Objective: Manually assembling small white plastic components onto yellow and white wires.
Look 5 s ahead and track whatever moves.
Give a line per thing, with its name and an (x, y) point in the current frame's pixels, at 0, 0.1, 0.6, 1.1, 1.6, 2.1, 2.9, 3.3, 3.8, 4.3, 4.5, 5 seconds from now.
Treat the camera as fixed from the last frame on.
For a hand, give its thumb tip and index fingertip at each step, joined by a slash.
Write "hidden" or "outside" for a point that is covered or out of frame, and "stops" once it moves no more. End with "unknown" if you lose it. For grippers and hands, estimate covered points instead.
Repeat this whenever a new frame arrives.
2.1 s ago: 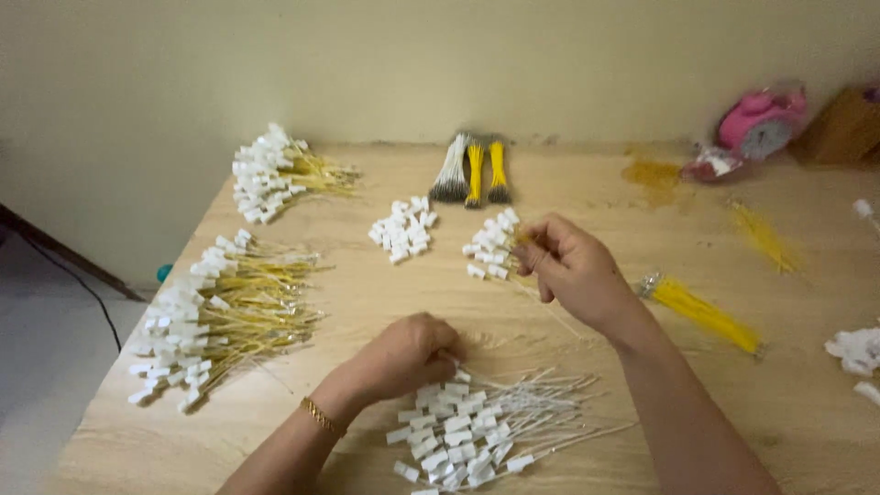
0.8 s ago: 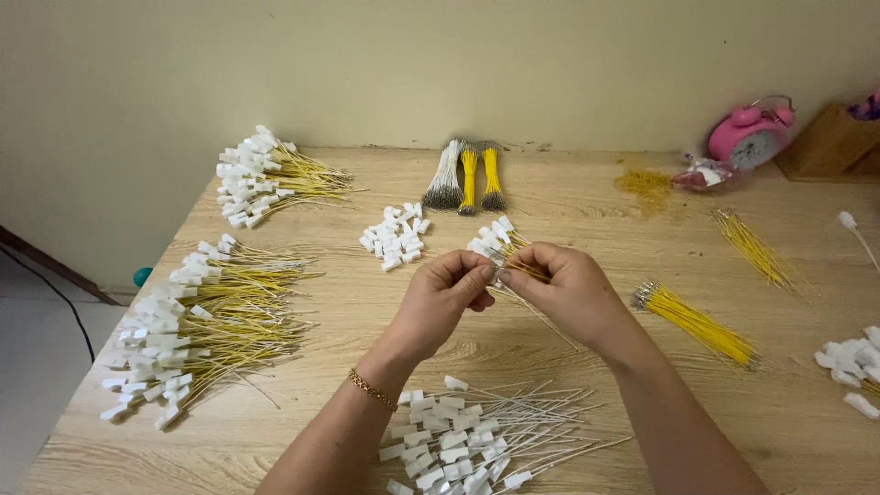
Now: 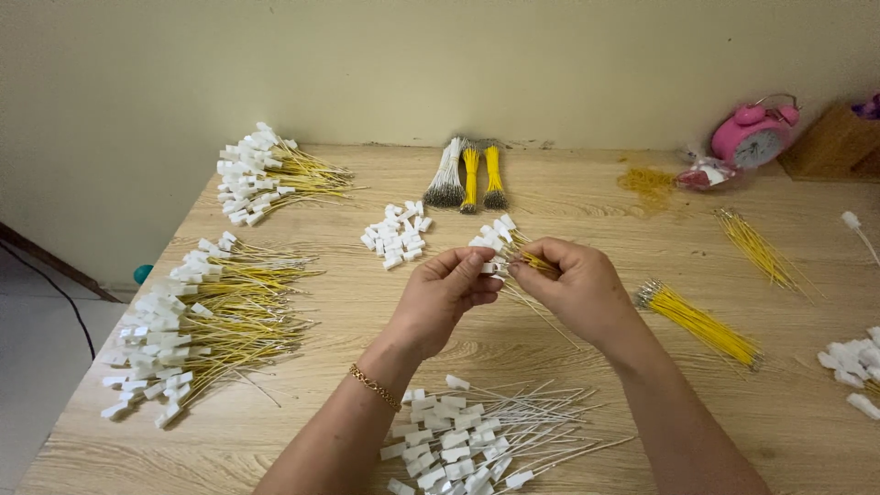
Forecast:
white plastic connector with wire: (457, 382) (457, 382) (457, 382) (457, 382) (457, 382) (457, 382) (478, 286) (492, 261) (491, 266) (483, 256) (485, 261) (486, 265)
small bunch of yellow wires: (532, 260) (530, 261) (529, 261) (518, 266) (510, 264) (516, 244) (536, 239) (519, 262) (518, 265) (532, 253) stops
left hand: (475, 254)/(488, 255) (475, 250)/(489, 253) (480, 256)/(491, 255) (483, 262)/(492, 263) (478, 262)/(485, 260) (472, 355)/(471, 330) (465, 285)/(479, 281) (488, 260)/(488, 249) (490, 261)/(492, 259) (467, 251)/(474, 243) (470, 253)/(481, 248) (468, 252)/(484, 253)
right hand: (516, 275)/(514, 269) (512, 279)/(512, 273) (513, 277)/(513, 276) (505, 282)/(508, 287) (508, 282)/(511, 284) (524, 268)/(525, 277) (523, 242)/(520, 239) (507, 270)/(509, 271) (509, 264)/(504, 268) (517, 267)/(514, 264) (514, 269)/(513, 268) (525, 272)/(510, 268)

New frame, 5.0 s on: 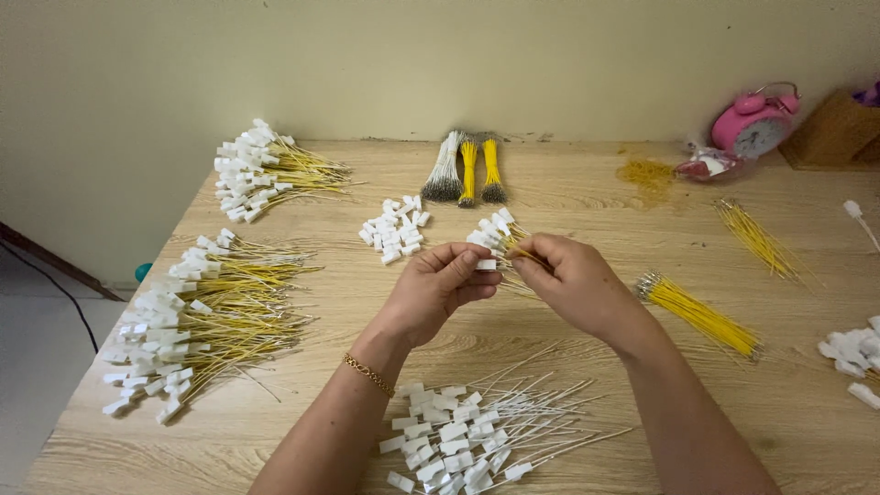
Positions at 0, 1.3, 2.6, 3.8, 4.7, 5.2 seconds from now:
white plastic connector with wire: (487, 264) (506, 272) hidden hidden hidden hidden
white plastic connector with wire: hidden (428, 379) (499, 250) (498, 255) (497, 275) hidden
small bunch of yellow wires: (528, 256) (534, 234) (528, 254) (532, 250) (515, 252) (519, 243)
left hand: (469, 251)/(484, 252) (420, 388)/(439, 375) (491, 243)/(491, 238) (487, 243)/(493, 242) (478, 293)/(466, 256) (421, 383)/(432, 371)
right hand: (525, 270)/(511, 266) (539, 245)/(532, 230) (515, 263)/(511, 256) (514, 264)/(515, 259) (520, 256)/(512, 254) (525, 248)/(517, 244)

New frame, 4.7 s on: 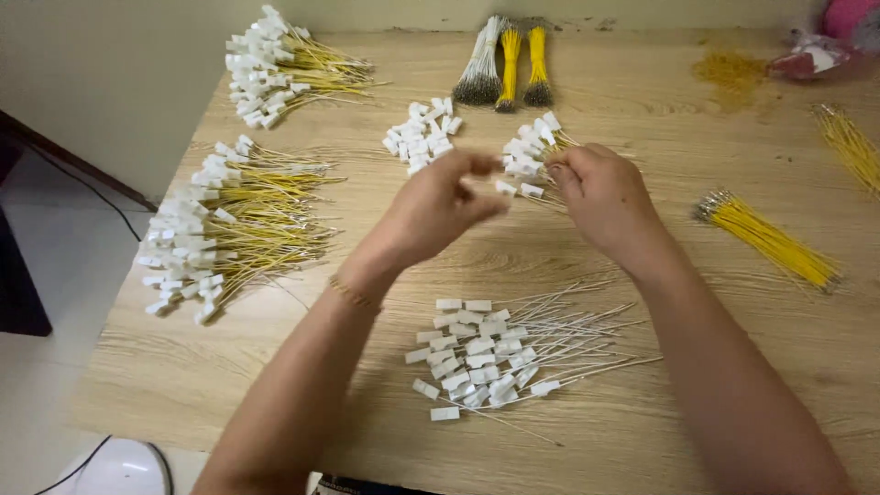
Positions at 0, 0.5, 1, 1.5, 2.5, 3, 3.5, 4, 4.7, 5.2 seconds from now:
white plastic connector with wire: (448, 304) (455, 287) (497, 173) (521, 152) (533, 164) hidden hidden hidden hidden hidden
white plastic connector with wire: (477, 305) (477, 305) (477, 305) (477, 305) (477, 305) (481, 285) (484, 267) (557, 158) (565, 163) (547, 161)
small bunch of yellow wires: (554, 165) (560, 154) (568, 154) (587, 154) (561, 161) hidden hidden hidden hidden hidden
small bunch of yellow wires: hidden hidden hidden hidden hidden hidden (715, 194) (793, 179) (662, 145) (601, 157)
left hand: (508, 209)/(497, 168) (443, 298)/(455, 287) (482, 173)/(496, 163) (502, 137)/(526, 140) (515, 154)/(528, 153) (487, 297)/(475, 283) (479, 278)/(483, 270) (549, 154)/(568, 156) (559, 163)/(565, 155) (537, 151)/(547, 154)
right hand: (560, 169)/(550, 168) (566, 160)/(557, 156) (561, 162)/(551, 160) (561, 161)/(562, 158) (555, 173)/(557, 176) (582, 158)/(571, 158) (718, 204)/(744, 191) (787, 186)/(791, 188) (638, 167)/(634, 162) (575, 173)/(575, 164)

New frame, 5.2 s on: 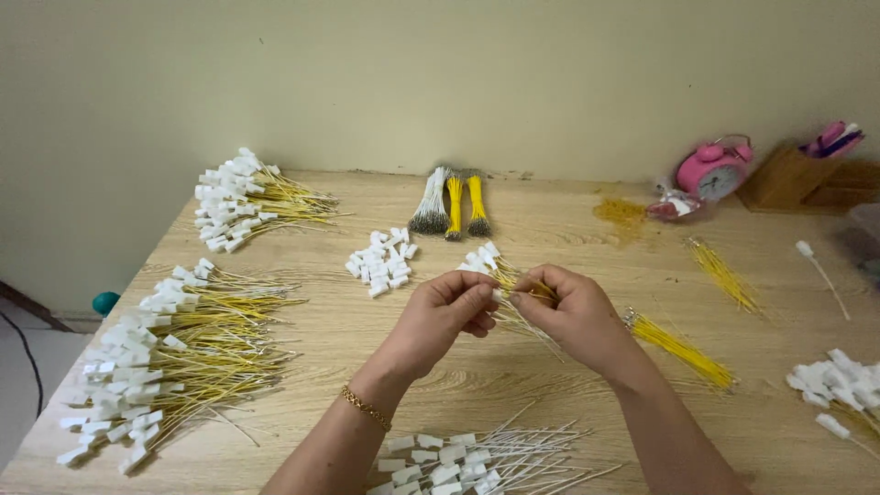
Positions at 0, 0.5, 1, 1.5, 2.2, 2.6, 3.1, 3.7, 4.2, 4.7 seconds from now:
white plastic connector with wire: hidden hidden hidden hidden (437, 428) (444, 420) (451, 287) (470, 289) (472, 291) (478, 287)
small bunch of yellow wires: (538, 290) (538, 290) (531, 292) (521, 287) (592, 238) (546, 268) (536, 285) (524, 286) (520, 291) (512, 285)
left hand: (486, 286)/(493, 286) (474, 276)/(489, 280) (478, 282)/(489, 284) (483, 280)/(489, 284) (473, 369)/(472, 341) (436, 426)/(438, 418) (436, 278)/(445, 270) (451, 271)/(472, 278) stops
right hand: (518, 304)/(517, 296) (521, 307)/(519, 299) (516, 305)/(512, 302) (512, 299)/(518, 307) (575, 247)/(585, 239) (528, 279)/(525, 275) (517, 294)/(516, 297) (514, 298)/(509, 297) (509, 301)/(501, 301) (504, 298)/(507, 296)

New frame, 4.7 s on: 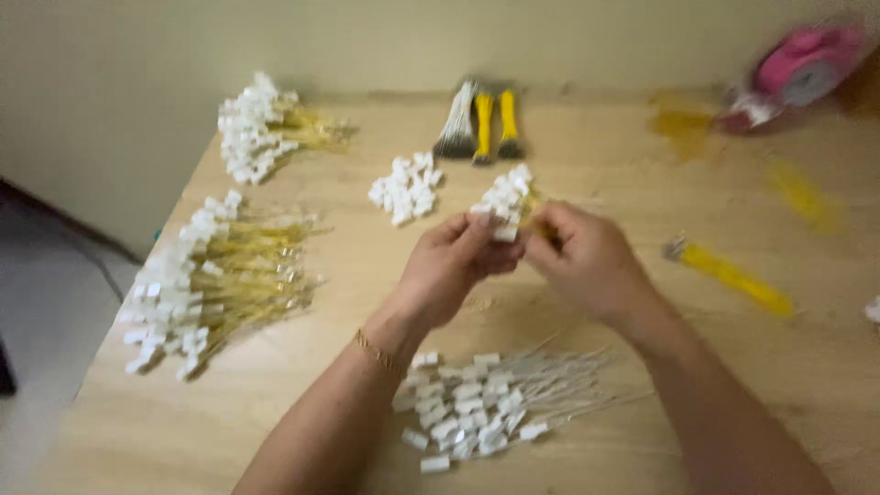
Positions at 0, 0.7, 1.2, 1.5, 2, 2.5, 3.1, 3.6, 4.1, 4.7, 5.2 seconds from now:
white plastic connector with wire: hidden (434, 370) (438, 299) (487, 231) (507, 238) (498, 229) (504, 230) (509, 246) hidden hidden hidden
white plastic connector with wire: hidden hidden hidden hidden hidden hidden hidden hidden hidden (489, 352) (488, 241)
small bunch of yellow wires: (542, 230) (549, 213) (546, 230) (546, 226) (541, 231) (550, 226) (542, 227) (532, 227) (532, 212) (534, 234) (536, 236)
left hand: (479, 215)/(494, 222) (432, 381)/(428, 368) (428, 316)/(436, 306) (480, 246)/(485, 228) (506, 241)/(503, 232) (484, 222)/(495, 217) (489, 226)/(497, 220) (490, 245)/(477, 205) (495, 374)/(490, 362) (486, 369)/(503, 358) (475, 231)/(483, 225)
right hand: (532, 244)/(536, 242) (541, 217)/(539, 211) (530, 243)/(526, 233) (520, 242)/(524, 234) (522, 241)/(517, 240) (530, 236)/(526, 237) (530, 232)/(534, 241) (532, 231)/(528, 236) (527, 217)/(524, 223) (519, 249)/(512, 247) (520, 248)/(515, 239)

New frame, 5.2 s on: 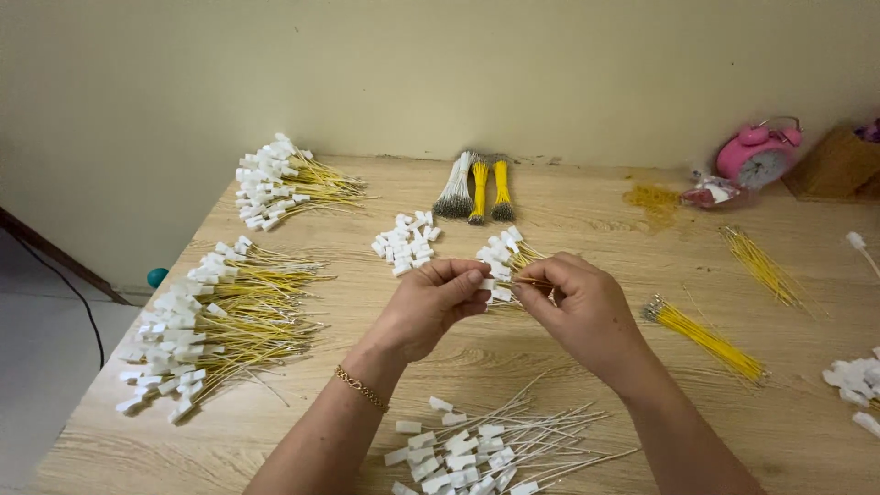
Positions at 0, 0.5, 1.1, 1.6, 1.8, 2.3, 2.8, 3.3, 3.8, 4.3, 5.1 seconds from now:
white plastic connector with wire: (487, 285) (489, 282) (495, 285) (498, 289) (501, 287) (491, 285) (512, 294) hidden hidden hidden hidden
white plastic connector with wire: (440, 403) (440, 403) (440, 403) (440, 403) (440, 403) (440, 403) (440, 403) (472, 304) (500, 288) stops
small bunch of yellow wires: (535, 283) (537, 284) (535, 282) (525, 286) (526, 285) (508, 285) (535, 263) (544, 278) (547, 294) (544, 294) (529, 300)
left hand: (476, 275)/(483, 269) (477, 269)/(485, 267) (481, 272)/(488, 273) (485, 278)/(490, 279) (490, 276)/(491, 279) (478, 275)/(481, 276) (446, 421)/(457, 397) (461, 313)/(471, 298) (486, 284)/(496, 274) (482, 287)/(494, 280) (479, 282)/(490, 278)
right hand: (519, 294)/(514, 285) (525, 295)/(525, 290) (525, 293)/(514, 287) (521, 294)/(524, 292) (514, 291)/(520, 290) (508, 291)/(511, 293) (535, 265)/(532, 261) (535, 282)/(532, 281) (537, 300)/(532, 298) (529, 296)/(527, 297) (517, 302)/(523, 302)

